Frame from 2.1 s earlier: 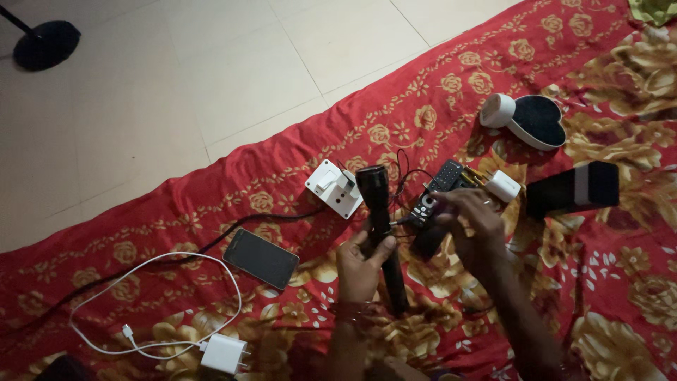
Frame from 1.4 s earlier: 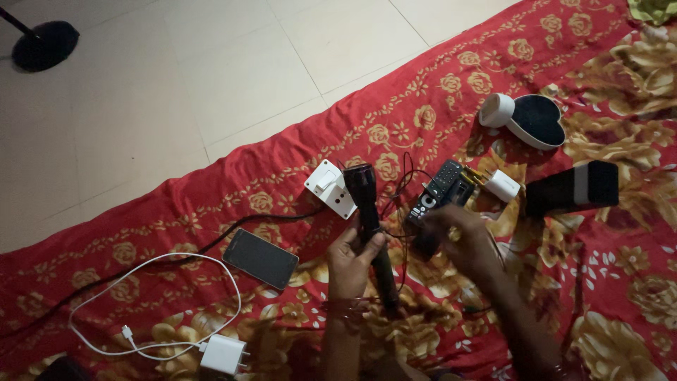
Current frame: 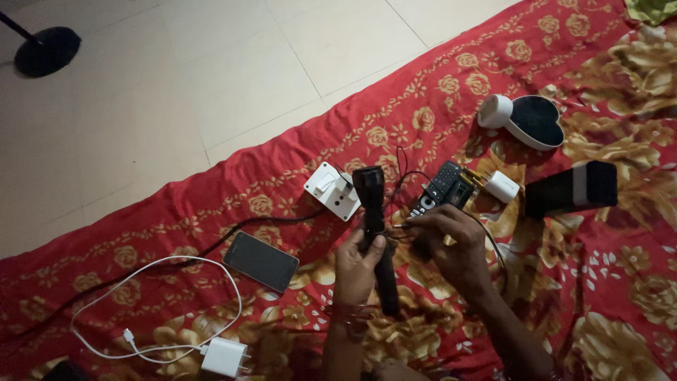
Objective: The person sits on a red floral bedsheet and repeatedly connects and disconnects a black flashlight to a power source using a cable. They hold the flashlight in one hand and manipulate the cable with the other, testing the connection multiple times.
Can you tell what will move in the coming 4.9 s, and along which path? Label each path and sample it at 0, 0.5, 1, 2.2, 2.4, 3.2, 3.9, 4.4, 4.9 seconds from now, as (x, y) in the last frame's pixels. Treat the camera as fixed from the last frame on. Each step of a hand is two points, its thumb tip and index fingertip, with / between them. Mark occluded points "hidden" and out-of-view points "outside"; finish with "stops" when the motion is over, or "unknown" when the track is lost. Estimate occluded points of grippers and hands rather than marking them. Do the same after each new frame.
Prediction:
black flashlight: (378, 239) (384, 241) (386, 242) (381, 241) (375, 239) (372, 238) (378, 241) (388, 244) (327, 236)
thin black charging cable: (408, 226) (405, 228) (406, 232) (400, 224) (396, 221) (396, 221) (396, 221) (405, 233) (462, 190)
left hand: (383, 236)/(384, 227) (389, 240)/(384, 218) (395, 243)/(395, 236) (389, 238)/(384, 222) (384, 235)/(379, 220) (380, 235)/(370, 213) (387, 239)/(384, 227) (392, 240)/(386, 228) (330, 232)/(331, 222)
right hand: (422, 229)/(412, 217) (412, 233)/(408, 219) (414, 233)/(415, 227) (419, 230)/(419, 203) (445, 220)/(450, 187) (470, 205)/(461, 185) (421, 229)/(418, 203) (412, 231)/(412, 220) (476, 204)/(463, 184)

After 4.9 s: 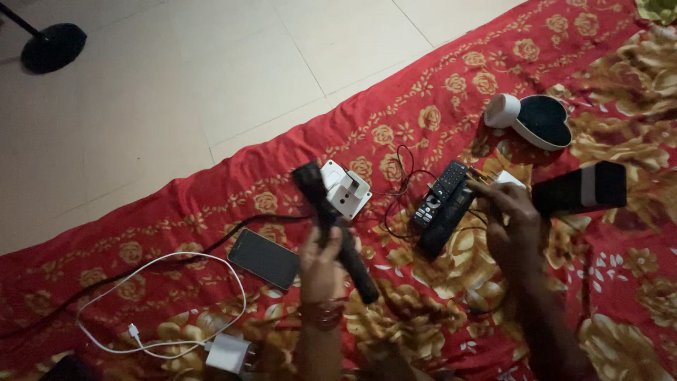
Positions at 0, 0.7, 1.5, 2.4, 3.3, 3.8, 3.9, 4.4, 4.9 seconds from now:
black flashlight: (335, 232) (397, 238) (397, 240) (394, 240) (382, 234) (384, 235) (385, 236) (398, 239) (334, 225)
thin black charging cable: (472, 188) (420, 222) (416, 229) (413, 229) (405, 217) (405, 217) (405, 217) (418, 229) (476, 197)
left hand: (338, 228)/(339, 218) (397, 239)/(396, 217) (403, 243)/(401, 221) (405, 242)/(402, 228) (388, 235)/(379, 213) (391, 237)/(376, 207) (392, 238)/(378, 209) (409, 244)/(405, 218) (343, 225)/(339, 211)
right hand: (485, 203)/(473, 182) (432, 221)/(431, 215) (434, 228)/(432, 222) (433, 227)/(427, 221) (501, 197)/(500, 177) (485, 202)/(484, 181) (477, 205)/(474, 185) (420, 230)/(421, 217) (485, 200)/(479, 190)

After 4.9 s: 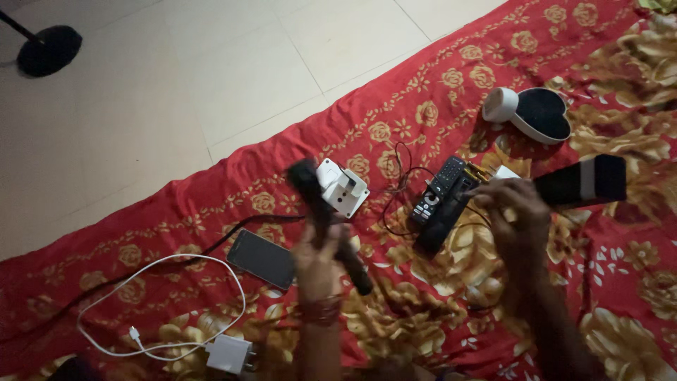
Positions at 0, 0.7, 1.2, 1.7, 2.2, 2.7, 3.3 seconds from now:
black flashlight: (330, 226) (387, 236) (391, 237) (393, 240) (395, 241) (392, 242) (384, 236)
thin black charging cable: (473, 195) (416, 221) (413, 225) (412, 229) (412, 231) (410, 228) (404, 219)
left hand: (339, 226)/(335, 212) (391, 238)/(388, 218) (398, 240)/(394, 217) (403, 243)/(401, 230) (404, 247)/(403, 234) (400, 242)/(393, 221) (391, 238)/(378, 210)
right hand: (481, 198)/(476, 188) (430, 222)/(428, 213) (425, 225)/(425, 217) (424, 230)/(427, 223) (424, 230)/(429, 225) (423, 227)/(421, 219) (484, 199)/(479, 181)

